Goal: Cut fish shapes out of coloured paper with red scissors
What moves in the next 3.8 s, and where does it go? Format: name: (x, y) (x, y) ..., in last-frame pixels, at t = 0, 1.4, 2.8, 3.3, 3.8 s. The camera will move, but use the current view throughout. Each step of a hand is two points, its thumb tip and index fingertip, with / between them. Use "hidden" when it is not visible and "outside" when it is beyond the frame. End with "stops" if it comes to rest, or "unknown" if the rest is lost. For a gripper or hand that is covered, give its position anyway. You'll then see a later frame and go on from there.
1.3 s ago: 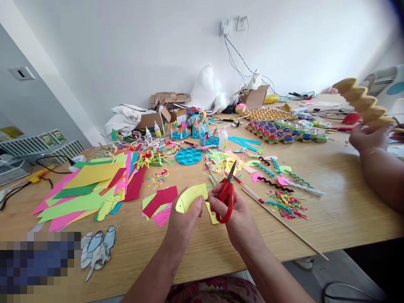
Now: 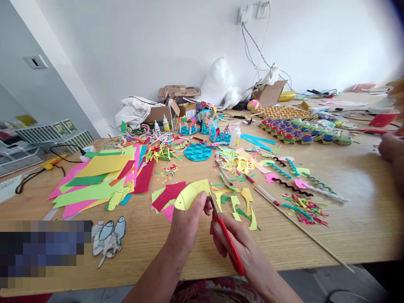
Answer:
red-handled scissors: (226, 236) (230, 236) (235, 242) stops
yellow paper fish: (193, 194) (194, 195) (198, 198) stops
left hand: (205, 194)/(209, 201) (209, 197)/(211, 203) (211, 203)/(216, 209) (210, 207)/(214, 213) (210, 207)/(214, 211)
right hand: (212, 220)/(219, 243) (217, 224)/(228, 250) (220, 230)/(232, 254) stops

